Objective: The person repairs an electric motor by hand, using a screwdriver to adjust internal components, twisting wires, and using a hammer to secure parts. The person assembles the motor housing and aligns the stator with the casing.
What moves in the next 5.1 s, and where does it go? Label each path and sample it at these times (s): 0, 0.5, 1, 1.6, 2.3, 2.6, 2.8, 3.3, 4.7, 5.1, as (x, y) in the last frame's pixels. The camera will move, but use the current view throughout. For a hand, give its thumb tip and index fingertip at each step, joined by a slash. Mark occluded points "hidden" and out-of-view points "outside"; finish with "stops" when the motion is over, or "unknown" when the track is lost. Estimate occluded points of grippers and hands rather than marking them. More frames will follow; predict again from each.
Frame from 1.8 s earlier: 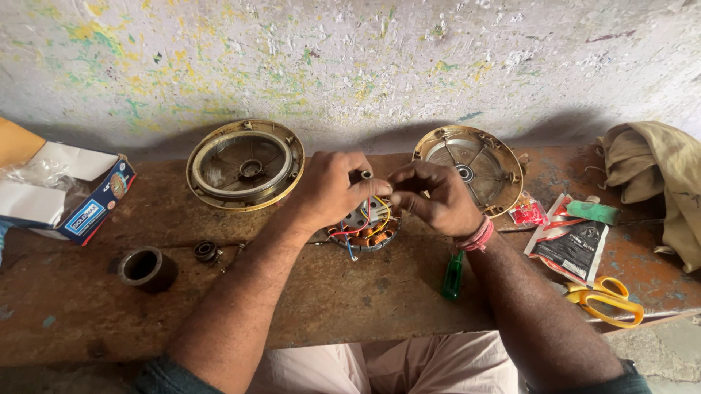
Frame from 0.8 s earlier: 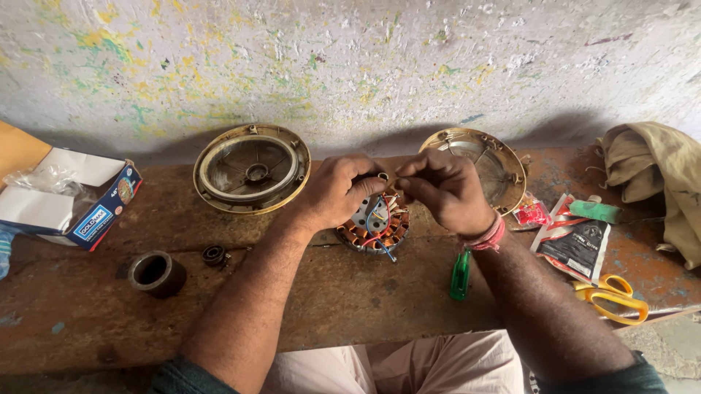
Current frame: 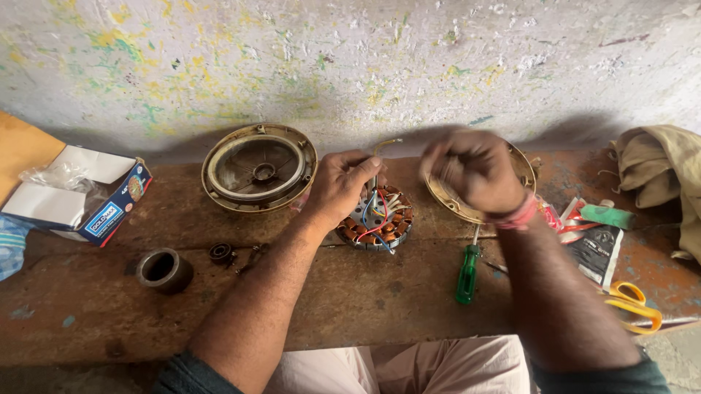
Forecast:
copper-wound motor stator with lead wires: (376, 220) (367, 223) (370, 220) (373, 221) (362, 228) (366, 223) (373, 224) (376, 226) stops
left hand: (377, 162)/(384, 167) (376, 160)/(381, 168) (377, 163)/(384, 175) (379, 165)/(385, 179) (369, 164)/(377, 172) (369, 165)/(373, 181) (379, 173)/(383, 186) (382, 172)/(386, 189) (399, 189)/(397, 168) (394, 169)/(399, 165)
right hand: (428, 162)/(422, 169) (387, 221)/(376, 219) (385, 180)/(387, 173) (379, 167)/(381, 162) (374, 225)/(354, 212) (376, 202)/(373, 197) (388, 179)/(386, 177) (395, 168)/(395, 163) (399, 160)/(403, 162) (414, 164)/(411, 160)

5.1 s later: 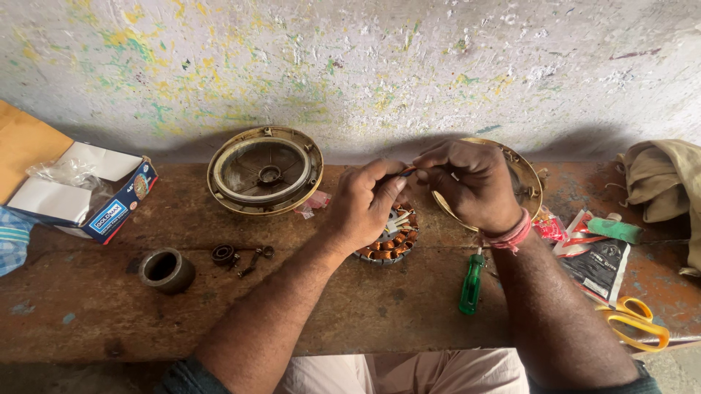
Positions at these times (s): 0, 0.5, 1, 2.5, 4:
cream round motor cover: (491, 186) (491, 186) (491, 186) (491, 186) (458, 114)
left hand: (403, 177)/(408, 173) (412, 175)/(413, 175) (410, 179)/(410, 178) (397, 176)/(400, 169) (384, 162)/(386, 173)
right hand: (424, 173)/(421, 169) (426, 168)/(423, 162) (430, 167)/(420, 158) (421, 170)/(422, 170) (552, 81)/(501, 85)

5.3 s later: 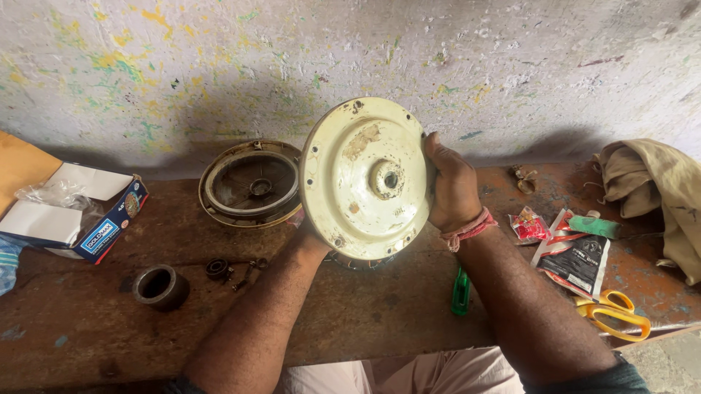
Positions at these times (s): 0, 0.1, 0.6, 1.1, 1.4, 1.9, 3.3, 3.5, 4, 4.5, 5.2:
cream round motor cover: (367, 178) (366, 179) (360, 185) (350, 198) (348, 201) (355, 215) (371, 230) stops
left hand: (375, 190)/(376, 163) (375, 192)/(376, 163) (352, 213)/(363, 181) (276, 142)/(281, 156) (298, 156)/(297, 157) (320, 181)/(306, 176) (349, 185)/(332, 188) stops
right hand: (437, 135)/(412, 143) (434, 137)/(408, 144) (423, 144)/(395, 151) (409, 151)/(389, 161) (404, 153)/(385, 163) (398, 164)/(386, 159) (385, 195)/(400, 185) (385, 192)/(399, 185) (384, 195)/(393, 185) stops

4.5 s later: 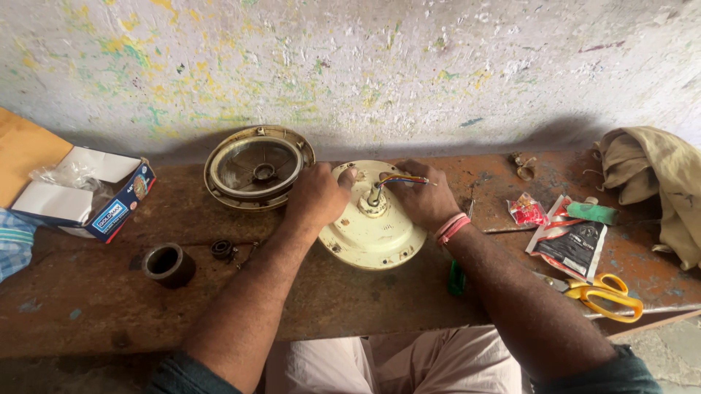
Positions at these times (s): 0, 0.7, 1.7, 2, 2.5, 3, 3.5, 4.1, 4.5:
beige cloth: (658, 182) (658, 182) (658, 182) (658, 182) (663, 170) (662, 177) (606, 180) stops
left hand: (355, 170)/(331, 174) (350, 171)/(328, 173) (382, 197)/(372, 179) (380, 194)/(373, 174) (381, 194)/(373, 174) (379, 195)/(371, 175) (371, 194)/(377, 170) (356, 189)/(360, 164) (356, 187)/(363, 164)
right hand: (384, 180)/(387, 171) (383, 182)/(392, 171) (448, 146)/(446, 172) (441, 151)/(444, 174) (677, 152)/outside (682, 149)/(700, 137) (519, 158)/(524, 146) (556, 155)/(564, 145) (678, 175)/(692, 170)

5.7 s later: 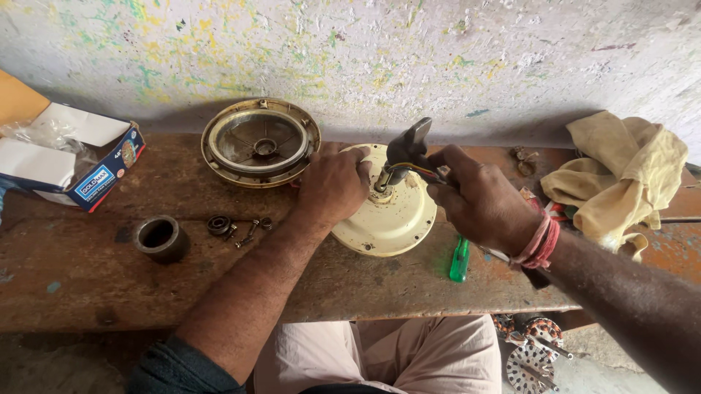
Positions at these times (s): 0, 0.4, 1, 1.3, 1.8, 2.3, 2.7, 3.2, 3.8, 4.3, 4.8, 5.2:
hammer with dark handle: (455, 188) (456, 191) (459, 192) (464, 192) (466, 192) (467, 191) (466, 190) (472, 187) (468, 193) (471, 195) (473, 188) (494, 197)
right hand: (431, 189)/(430, 164) (434, 187)/(435, 164) (439, 189)/(436, 165) (437, 185)/(436, 164) (434, 186)/(435, 164) (439, 186)/(438, 164) (438, 184)/(437, 163) (439, 181)/(439, 159) (437, 187)/(434, 164) (436, 180)/(437, 158) (441, 185)/(443, 163) (469, 192)/(472, 170)

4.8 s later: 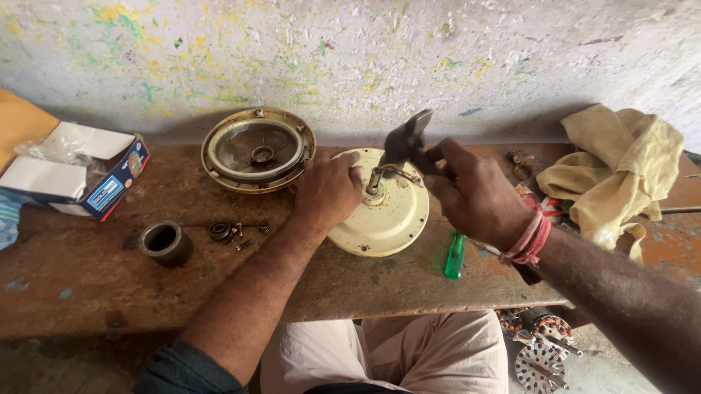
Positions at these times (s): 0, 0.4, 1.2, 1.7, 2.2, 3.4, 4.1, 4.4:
hammer with dark handle: (450, 183) (474, 191) (653, 206) (659, 218) stops
left hand: (360, 171)/(354, 158) (361, 170)/(355, 156) (355, 167)/(350, 147) (387, 186)/(386, 166) (384, 183)/(383, 167) (388, 184)/(384, 170) (390, 185)/(381, 171) (387, 179)/(379, 176)
right hand: (430, 183)/(432, 162) (460, 188)/(462, 167) (628, 189)/(653, 202) (407, 163)/(404, 142) (449, 206)/(444, 218) (439, 267)/(449, 280) (444, 135)/(440, 145) (436, 151)/(437, 158)

